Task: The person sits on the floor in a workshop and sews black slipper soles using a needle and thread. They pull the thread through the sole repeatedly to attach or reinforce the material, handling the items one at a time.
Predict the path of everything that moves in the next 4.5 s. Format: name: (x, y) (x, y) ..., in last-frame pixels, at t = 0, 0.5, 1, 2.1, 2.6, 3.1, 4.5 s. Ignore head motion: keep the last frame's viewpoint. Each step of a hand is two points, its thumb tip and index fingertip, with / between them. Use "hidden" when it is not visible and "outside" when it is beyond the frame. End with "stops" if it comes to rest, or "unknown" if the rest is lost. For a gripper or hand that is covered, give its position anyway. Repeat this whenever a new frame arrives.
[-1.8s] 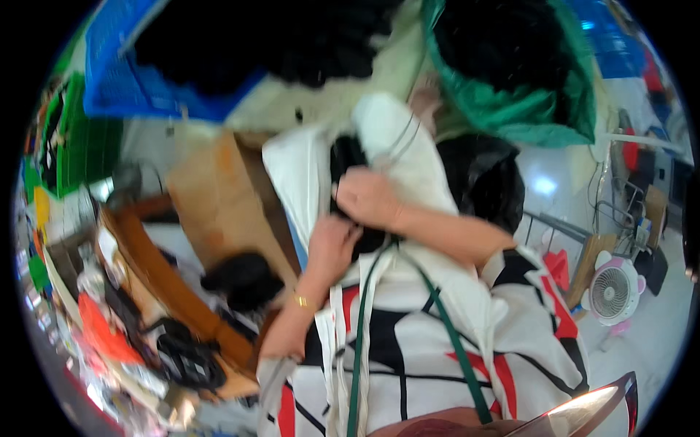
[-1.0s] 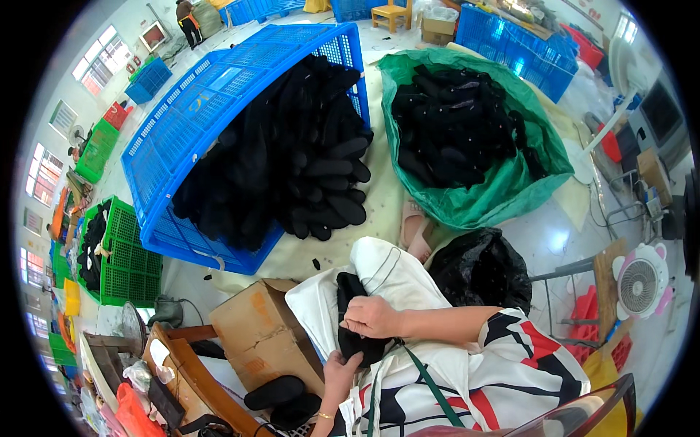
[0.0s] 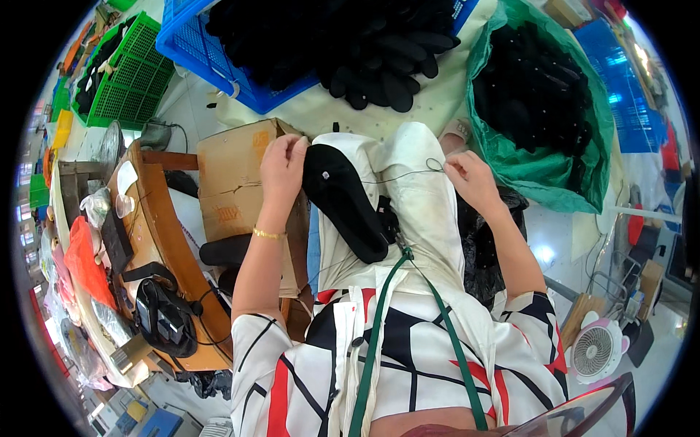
sewing needle with black thread: (444, 165) (337, 157) (326, 158) (333, 165) (336, 177) (334, 148) (334, 170)
left hand: (305, 140)/(299, 142) (327, 181)/(318, 179) (327, 181)/(315, 176) (322, 175)/(317, 172) (320, 173)/(316, 172) (318, 166)/(315, 172) (323, 173)/(322, 163)
right hand: (447, 169)/(449, 166) (332, 171)/(339, 157) (323, 168)/(333, 157) (331, 172)/(333, 167) (332, 191)/(349, 185) (337, 143)/(337, 148) (340, 170)/(338, 185)

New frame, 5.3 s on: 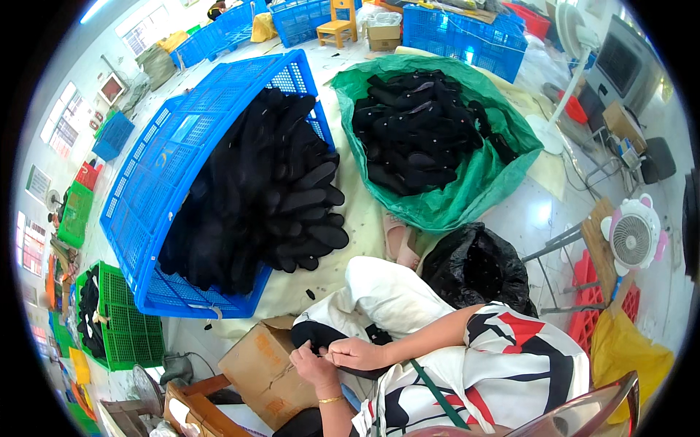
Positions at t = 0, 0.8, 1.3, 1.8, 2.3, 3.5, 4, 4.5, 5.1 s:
black fabric slipper: (339, 349) (337, 345) (341, 347) (347, 349) (349, 353) (350, 352) (353, 352) (350, 352) (346, 352)
sewing needle with black thread: (323, 353) (327, 359) (323, 356) (332, 356) (335, 354) (354, 343) (418, 323) (346, 339) (329, 343)
left hand: (320, 348)/(310, 343) (326, 346)/(313, 339) (323, 346)/(311, 340) (327, 345)/(317, 339) (327, 347)/(320, 342) (329, 343)/(319, 341) (325, 331)/(313, 336) (319, 337)/(315, 342) (318, 341)/(321, 344)
right hand: (332, 359)/(339, 361) (330, 366)/(340, 363) (328, 361)/(335, 362) (338, 359)/(344, 363) (342, 357)/(350, 362) (362, 347)/(364, 344) (425, 324)/(423, 318) (356, 342)/(357, 343) (341, 345)/(342, 346)

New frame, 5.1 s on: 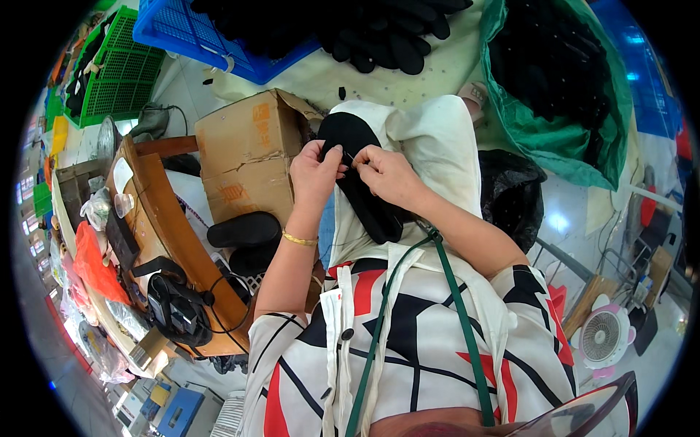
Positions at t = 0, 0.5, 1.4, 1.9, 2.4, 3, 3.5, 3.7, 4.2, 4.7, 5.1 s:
sewing needle with black thread: (350, 156) (348, 158) (350, 153) (350, 155) (350, 157) (336, 143) (331, 120) (366, 114) (628, 138) (386, 125) (389, 134)
left hand: (338, 146)/(338, 151) (337, 147)/(336, 154) (340, 147)/(337, 155) (341, 147)/(337, 156) (337, 149)/(338, 154) (334, 140)/(341, 152) (331, 137)/(339, 152) (333, 134)/(338, 152) (339, 135)/(341, 156) (353, 143)/(338, 151) (337, 163)/(329, 153)
right hand: (363, 168)/(361, 168) (357, 167)/(360, 162) (364, 158)/(362, 155) (364, 157)/(360, 155) (363, 161)/(363, 157) (344, 149)/(348, 145) (336, 111)/(342, 115) (368, 109)/(368, 120) (635, 140)/(634, 148) (392, 143)/(389, 132) (392, 152)/(398, 149)

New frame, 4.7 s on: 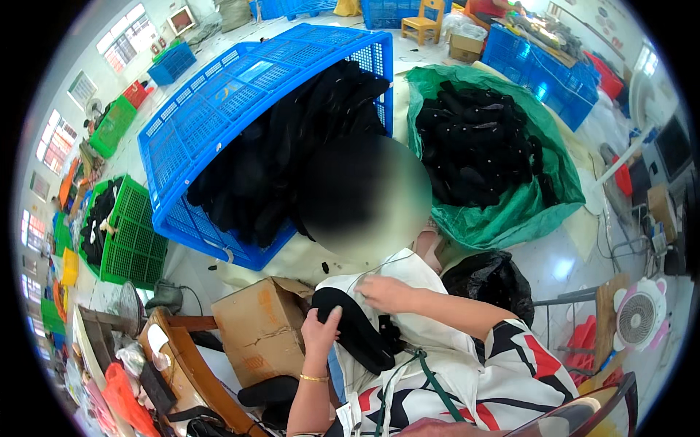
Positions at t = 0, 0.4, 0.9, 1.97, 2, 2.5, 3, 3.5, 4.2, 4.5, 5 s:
black fabric slipper: (354, 331) (353, 329) (353, 328) (351, 328) (350, 327) (351, 328) (354, 332) (357, 326) (376, 354) (375, 355) (376, 345)
sewing needle with black thread: (357, 287) (362, 293) (357, 302) (360, 299) (360, 297) (334, 278) (332, 296) (345, 301) (395, 321) stops
left hand: (336, 308)/(329, 316) (330, 325)/(322, 319) (333, 330)/(336, 305) (336, 323)/(327, 307) (336, 323)/(327, 307) (337, 324)/(326, 306) (335, 317)/(325, 302) (340, 302)/(340, 290) (375, 332)/(384, 318) (373, 331)/(381, 317) (368, 330)/(376, 318)
right hand: (366, 299)/(361, 292) (368, 305)/(372, 302) (364, 309)/(362, 303) (365, 298)/(370, 293) (368, 300)/(374, 295) (338, 274)/(345, 275) (335, 294)/(338, 304) (350, 299)/(351, 314) (394, 317)/(394, 332) (396, 313)/(395, 327) (402, 316)/(403, 329)

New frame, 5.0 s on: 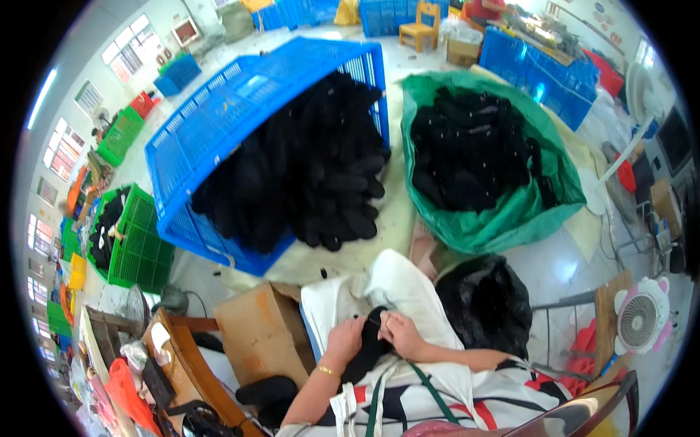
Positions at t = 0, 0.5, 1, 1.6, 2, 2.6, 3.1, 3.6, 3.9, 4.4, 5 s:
sewing needle with black thread: (376, 322) (375, 316) (374, 320) (366, 319) (368, 323) (369, 333) (367, 333) (413, 314) (469, 291) (380, 318) (365, 320)
left hand: (357, 331)/(364, 319) (360, 327)/(365, 315) (359, 329)/(365, 316) (359, 328)/(362, 314) (359, 327)/(362, 313) (361, 327)/(366, 315) (367, 323)/(359, 331) (371, 329)/(367, 335) (367, 328)/(366, 333) (360, 330)/(361, 333) (358, 325)/(359, 326)
right hand: (385, 317)/(386, 330) (384, 309)/(385, 321) (380, 313)/(382, 326) (373, 313)/(374, 328) (375, 316)/(374, 328) (376, 326)/(377, 339) (366, 345)/(373, 341) (418, 314)/(424, 311) (471, 294)/(471, 294) (389, 321)/(389, 317) (372, 323)/(372, 322)

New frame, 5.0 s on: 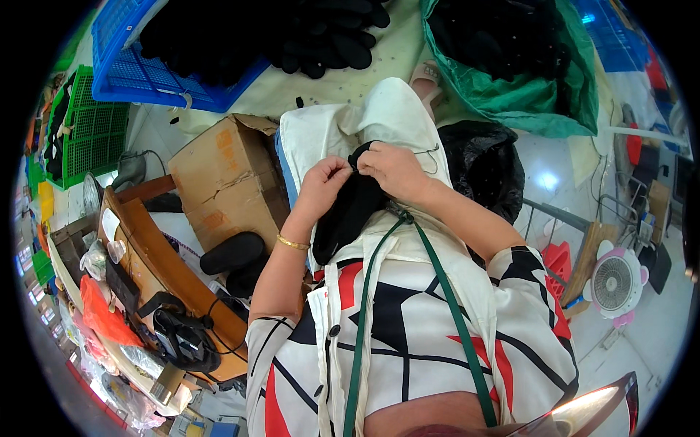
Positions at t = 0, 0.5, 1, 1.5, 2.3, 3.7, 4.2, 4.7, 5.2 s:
sewing needle with black thread: (359, 165) (367, 157) (567, 164) (552, 151) (490, 128) (358, 164) (355, 167) (532, 106) (578, 130)
left hand: (348, 171)/(348, 172) (350, 173)/(352, 176) (336, 172)/(337, 181) (357, 169)/(338, 176) (351, 155)/(347, 151) (347, 165)/(349, 170) (350, 169)/(352, 170) (356, 175)/(353, 175) (355, 178)/(361, 171)
right hand: (367, 171)/(368, 168) (376, 151)/(376, 157) (563, 160)/(564, 160) (549, 152)/(550, 152) (495, 138)/(495, 129) (367, 166)/(369, 163) (362, 169)/(362, 164) (554, 102)/(551, 112) (594, 138)/(590, 139)

